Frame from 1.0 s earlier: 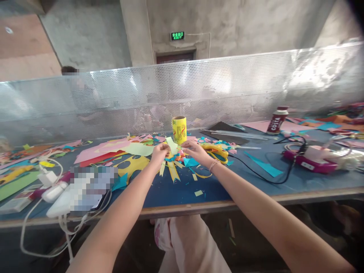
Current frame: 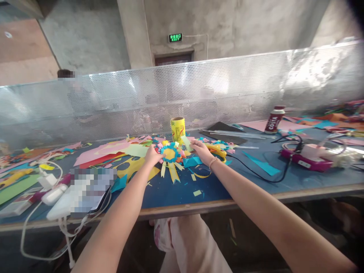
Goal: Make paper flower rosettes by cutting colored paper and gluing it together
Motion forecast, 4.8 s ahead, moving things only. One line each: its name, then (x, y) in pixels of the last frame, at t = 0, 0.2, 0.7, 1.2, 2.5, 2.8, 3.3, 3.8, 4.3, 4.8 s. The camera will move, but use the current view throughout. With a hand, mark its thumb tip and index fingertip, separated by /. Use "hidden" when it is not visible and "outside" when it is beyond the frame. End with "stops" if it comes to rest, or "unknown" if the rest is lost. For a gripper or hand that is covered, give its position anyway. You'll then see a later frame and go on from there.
multicolored paper rosette: (169, 153) (172, 152) (173, 151) hidden (175, 161) (174, 161) (165, 145) (150, 131) (157, 128) (167, 132)
pale green paper strip: (187, 143) (191, 139) (199, 136) (198, 136) (197, 139) (197, 139) (196, 138) (172, 153) (174, 148) (185, 145)
right hand: (189, 145)/(192, 146) (192, 141)/(196, 143) (201, 136)/(205, 138) (200, 136)/(204, 139) (197, 138)/(201, 140) (197, 138)/(202, 140) (197, 138)/(202, 139) (179, 156)/(182, 155) (177, 150)/(183, 153) (179, 148)/(179, 142)

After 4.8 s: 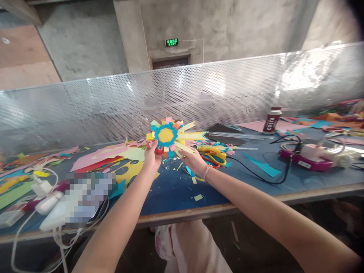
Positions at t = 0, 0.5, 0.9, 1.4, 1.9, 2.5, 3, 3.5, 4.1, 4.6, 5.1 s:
multicolored paper rosette: (166, 135) (168, 136) (169, 137) (169, 137) (170, 137) (172, 137) (171, 137) (174, 145) (176, 141) (174, 147) (175, 147)
left hand: (158, 139)/(156, 140) (159, 140)/(157, 140) (162, 140)/(158, 142) (162, 140)/(158, 141) (163, 141)/(158, 142) (165, 141)/(159, 143) (163, 141)/(155, 142) (165, 142)/(157, 142) (168, 143)/(158, 139) unknown
right hand: (178, 151)/(178, 145) (179, 150)/(182, 148) (180, 151)/(186, 152) (182, 149)/(183, 144) (182, 150)/(182, 146) (181, 152)/(182, 149) (186, 151)/(181, 146) (182, 146)/(182, 148) (181, 148)/(184, 148) (187, 149)/(185, 145) (188, 152)/(179, 147)

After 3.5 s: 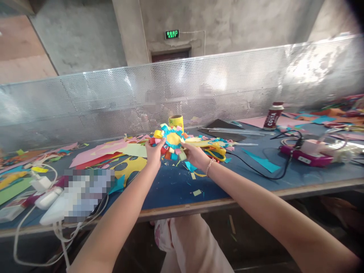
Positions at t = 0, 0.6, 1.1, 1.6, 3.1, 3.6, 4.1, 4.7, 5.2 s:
yellow hot glue gun: (215, 151) (215, 151) (215, 151) (215, 151) (215, 151) (212, 142) (210, 137) (180, 149) (174, 156)
multicolored paper rosette: (173, 140) (176, 136) (173, 143) (174, 142) (169, 147) (163, 163) (168, 165) stops
right hand: (181, 142)/(181, 144) (180, 143)/(184, 144) (186, 144)/(184, 141) (188, 147)/(179, 143) (183, 154)/(175, 146) unknown

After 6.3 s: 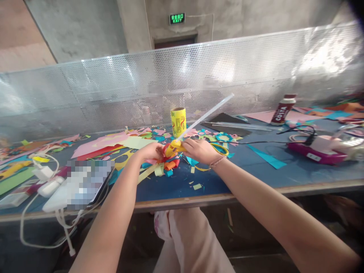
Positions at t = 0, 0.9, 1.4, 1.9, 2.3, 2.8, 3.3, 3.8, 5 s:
yellow hot glue gun: (173, 147) (174, 148) (174, 148) (178, 145) (193, 128) (194, 127) stops
left hand: (163, 161)/(166, 158) (160, 160)/(165, 158) (162, 161)/(165, 158) (162, 160)/(166, 157) (166, 160)/(166, 159) (167, 161)/(168, 161) (168, 160)/(167, 163) (166, 159)/(169, 162) (166, 152)/(176, 150)
right hand: (183, 151)/(182, 146) (184, 151)/(182, 146) (184, 151)/(183, 145) (187, 149)/(187, 143) (196, 136)/(201, 128) stops

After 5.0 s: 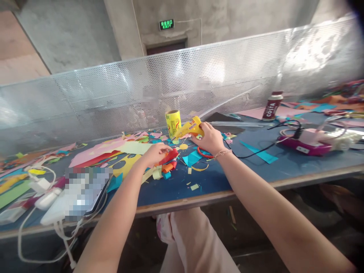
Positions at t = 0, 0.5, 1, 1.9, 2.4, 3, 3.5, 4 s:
yellow hot glue gun: (190, 127) (191, 128) (190, 128) (191, 129) (190, 130) (186, 132) (183, 136) (181, 141)
left hand: (163, 155)/(173, 152) (170, 159)/(171, 158) (167, 156)/(169, 155) (149, 144)/(157, 141) (157, 153)/(153, 148) (153, 166)/(156, 154) (149, 155)/(156, 150) (161, 154)/(164, 149)
right hand: (192, 135)/(197, 129) (192, 136)/(197, 131) (192, 136)/(198, 131) (191, 136)/(197, 132) (189, 137)/(196, 132) (185, 139)/(194, 133) (185, 142)/(191, 136) (185, 146)/(188, 137)

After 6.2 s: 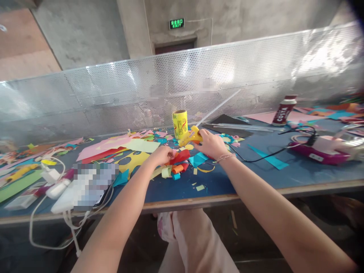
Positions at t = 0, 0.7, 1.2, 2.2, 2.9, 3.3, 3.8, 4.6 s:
yellow hot glue gun: (190, 136) (193, 134) (194, 132) (200, 128) (187, 139) (181, 148) (176, 149) (176, 149)
multicolored paper rosette: (175, 162) (175, 162) (175, 158) (176, 150) (173, 151) stops
right hand: (194, 142)/(198, 136) (196, 140)/(201, 135) (197, 139)/(203, 134) (197, 135)/(206, 130) (190, 144)/(196, 138) (189, 149)/(188, 144) (186, 149)/(186, 148) (187, 148)/(187, 148)

